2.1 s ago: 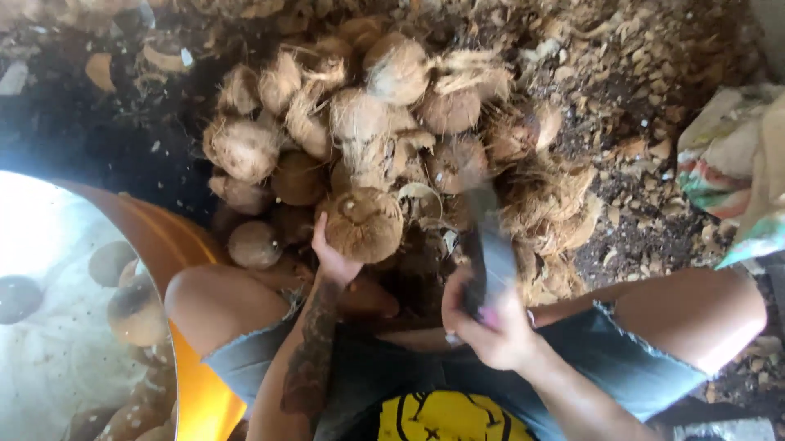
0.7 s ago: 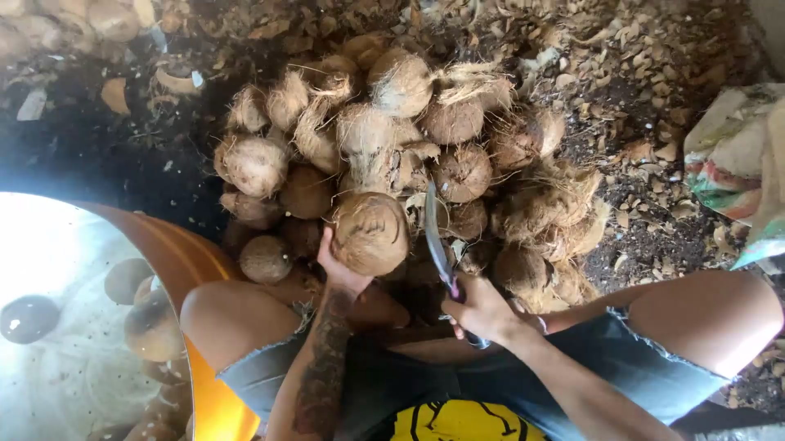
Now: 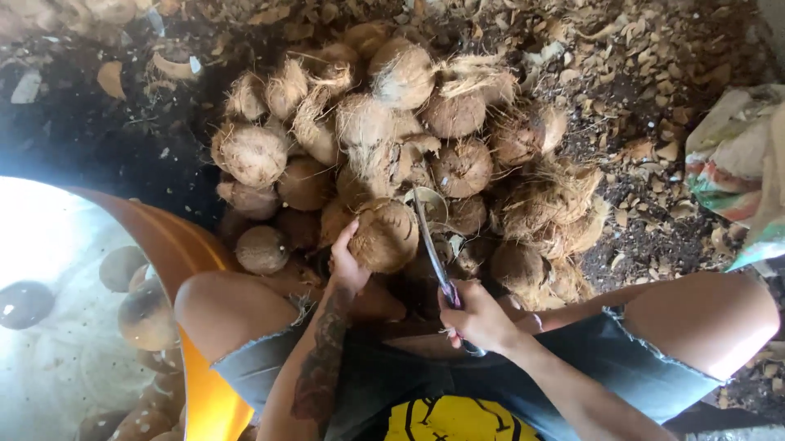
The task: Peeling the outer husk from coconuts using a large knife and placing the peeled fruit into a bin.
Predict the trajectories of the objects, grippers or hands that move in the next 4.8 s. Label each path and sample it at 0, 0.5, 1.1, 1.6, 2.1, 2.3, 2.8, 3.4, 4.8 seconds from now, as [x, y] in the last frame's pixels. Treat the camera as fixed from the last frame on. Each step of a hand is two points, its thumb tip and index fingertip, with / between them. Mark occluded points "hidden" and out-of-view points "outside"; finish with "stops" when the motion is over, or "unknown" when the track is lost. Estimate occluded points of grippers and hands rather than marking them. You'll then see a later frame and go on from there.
round brown coconut: [383, 236] [364, 228] [366, 233] [376, 238] [373, 236] [367, 231] [353, 225] [376, 238] [372, 237]
large curved knife with pink-banded handle: [439, 269] [453, 297] [436, 276] [581, 369] [461, 272] [537, 247] [447, 251] [434, 285] [445, 285]
left hand: [355, 215]/[372, 214] [321, 223]/[342, 209] [334, 220]/[358, 206] [351, 221]/[372, 215] [337, 221]/[360, 210] [336, 221]/[354, 209] [311, 220]/[331, 201] [345, 224]/[377, 212] [333, 217]/[352, 207]
right hand: [448, 319]/[447, 324] [444, 314]/[450, 324] [446, 312]/[445, 296] [460, 313]/[460, 310] [447, 321]/[447, 320] [450, 340]/[456, 341] [450, 306]/[451, 315] [448, 334]/[456, 337] [449, 320]/[452, 329]

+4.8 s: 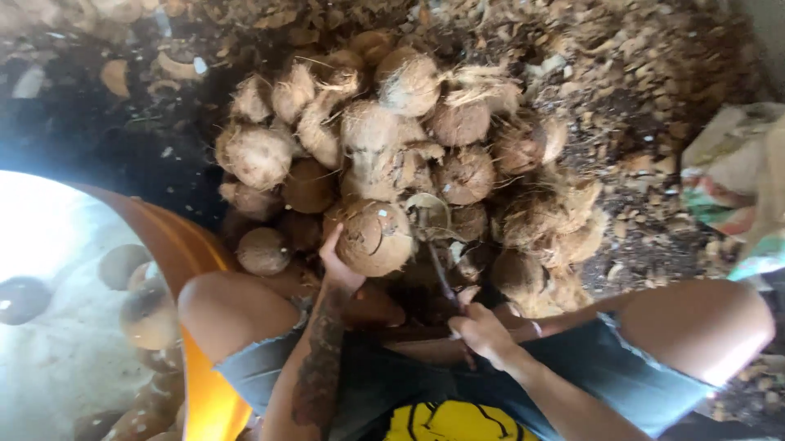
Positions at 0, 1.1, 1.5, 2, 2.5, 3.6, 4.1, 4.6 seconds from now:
large curved knife with pink-banded handle: [446, 288] [614, 377] [438, 287] [487, 302] [499, 249] [503, 281] [424, 276] [602, 277]
left hand: [336, 217]/[355, 208] [354, 227]/[374, 222] [355, 225]/[380, 218] [333, 221]/[360, 209] [343, 225]/[371, 214] [360, 229]/[374, 215] [345, 221]/[360, 211] [331, 219]/[357, 208]
right hand: [450, 322]/[452, 331] [475, 314]/[489, 345] [451, 337]/[456, 332] [465, 315]/[444, 314] [462, 311]/[466, 312] [451, 361]/[463, 351] [422, 330]/[428, 331] [469, 322]/[487, 325]

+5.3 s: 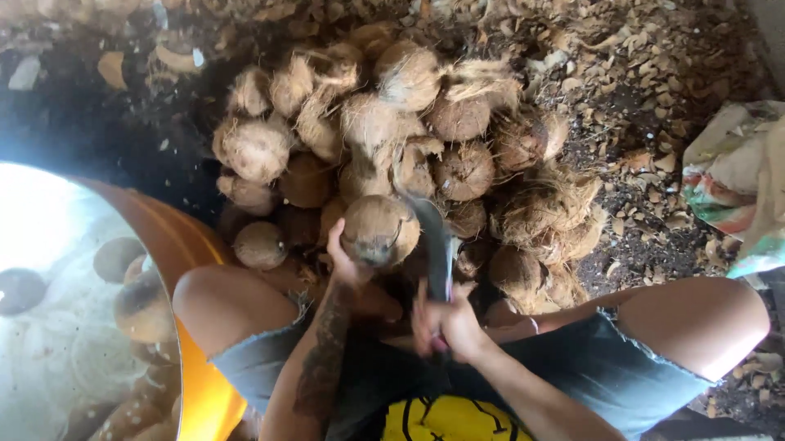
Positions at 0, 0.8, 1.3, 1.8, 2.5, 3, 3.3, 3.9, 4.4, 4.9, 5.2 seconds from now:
round brown coconut: [379, 230] [366, 226] [374, 238] [373, 232] [369, 231] [378, 234] [375, 232] [373, 233] [371, 233] [374, 238] [377, 246]
large curved knife with pink-banded handle: [438, 263] [498, 260] [467, 290] [442, 292] [437, 296] [487, 286] [418, 281] [429, 268] [418, 269] [587, 360] [446, 279]
left hand: [341, 217]/[372, 207] [323, 207]/[353, 199] [336, 216]/[367, 208] [340, 210]/[369, 208] [338, 210]/[367, 202] [351, 212]/[372, 214] [349, 207]/[372, 206] [347, 226]/[371, 210] [362, 217]/[368, 212] [344, 217]/[371, 222] [342, 219]/[370, 214]
right hand: [422, 327]/[428, 322] [462, 315]/[472, 327] [457, 321]/[460, 333] [444, 326]/[441, 324] [434, 314]/[436, 307] [421, 270]/[423, 272] [436, 328]/[438, 311] [412, 328]/[420, 323] [442, 308]/[436, 301] [448, 327]/[454, 333] [446, 314]/[447, 322]

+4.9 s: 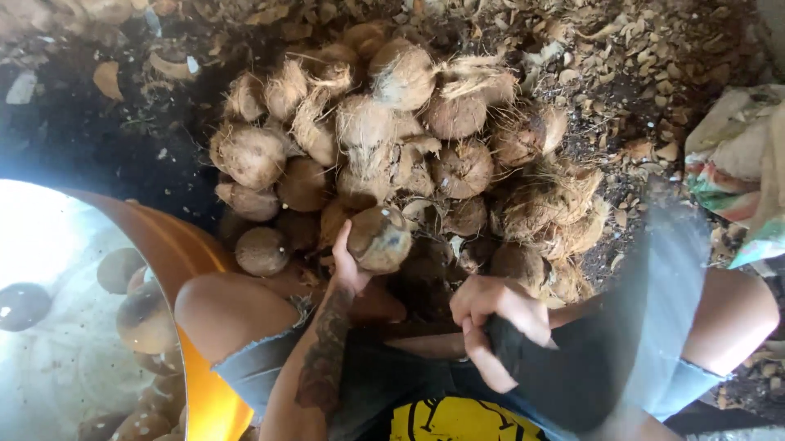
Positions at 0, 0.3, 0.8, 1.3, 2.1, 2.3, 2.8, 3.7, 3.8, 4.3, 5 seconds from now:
round brown coconut: [379, 239] [382, 246] [377, 236] [381, 245] [372, 236] [368, 234] [371, 235] [379, 225] [377, 232] [371, 216] [366, 223]
large curved knife with pink-banded handle: [601, 355] [454, 277] [427, 278] [605, 349] [473, 284] [429, 273] [501, 376] [582, 283] [632, 380] [414, 267] [450, 282]
left hand: [349, 219]/[375, 222] [347, 221]/[374, 214] [342, 217]/[371, 217] [353, 215]/[372, 224] [336, 221]/[364, 210] [330, 220]/[367, 208] [337, 215]/[364, 213] [350, 218]/[366, 208] [357, 217]/[367, 214] [344, 216]/[370, 203] [340, 209]/[352, 209]
right hand: [457, 326]/[464, 331] [454, 313]/[456, 320] [447, 317]/[451, 318] [456, 330]/[465, 333] [465, 345]/[462, 349] [447, 329]/[445, 330] [443, 321]/[452, 335] [464, 331]/[487, 336] [444, 306]/[458, 309] [420, 328]/[422, 321] [444, 297]/[446, 304]

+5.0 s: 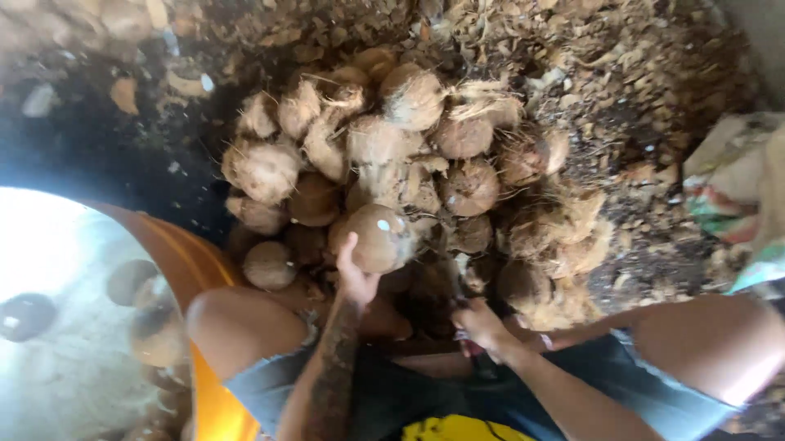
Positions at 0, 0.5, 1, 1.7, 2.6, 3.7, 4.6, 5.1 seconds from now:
large curved knife with pink-banded handle: [459, 298] [435, 283] [582, 355] [461, 268] [511, 323] [460, 284] [422, 289] [538, 237]
left hand: [351, 225]/[361, 225] [362, 227]/[364, 229] [358, 232]/[375, 231] [317, 228]/[354, 215] [350, 236]/[374, 232] [345, 230]/[365, 225] [354, 228]/[372, 220] [342, 227]/[382, 224]
right hand: [453, 313]/[455, 320] [453, 321]/[456, 327] [458, 314]/[467, 322] [431, 317]/[441, 309] [452, 332]/[458, 342] [457, 321]/[458, 332] [438, 351]/[436, 346] [472, 306]/[486, 300]

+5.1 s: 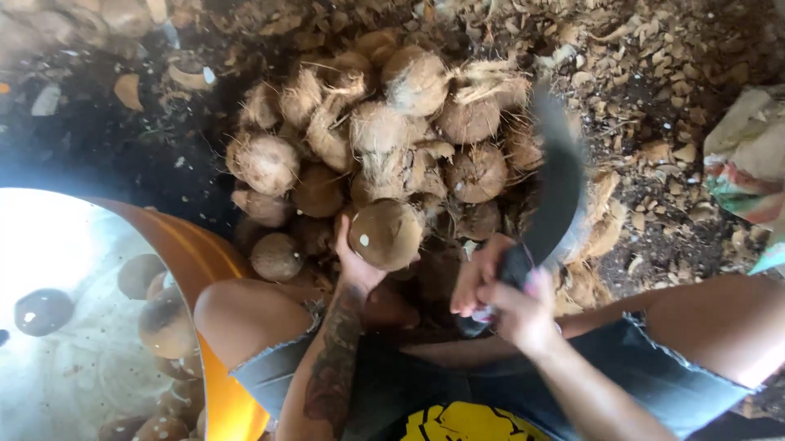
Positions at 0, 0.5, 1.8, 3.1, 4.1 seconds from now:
round brown coconut: [385, 235] [381, 248] [388, 231] [393, 251] [417, 249]
large curved knife with pink-banded handle: [546, 220] [477, 277] [433, 276] [448, 242] [453, 236]
left hand: [345, 214]/[387, 211] [348, 222]/[369, 210] [363, 207]/[372, 218] [365, 220]/[379, 220] [402, 218]/[404, 208]
right hand: [477, 292]/[491, 286] [481, 315]/[479, 316] [455, 315]/[453, 303] [474, 271]/[474, 255] [449, 214]/[434, 221]

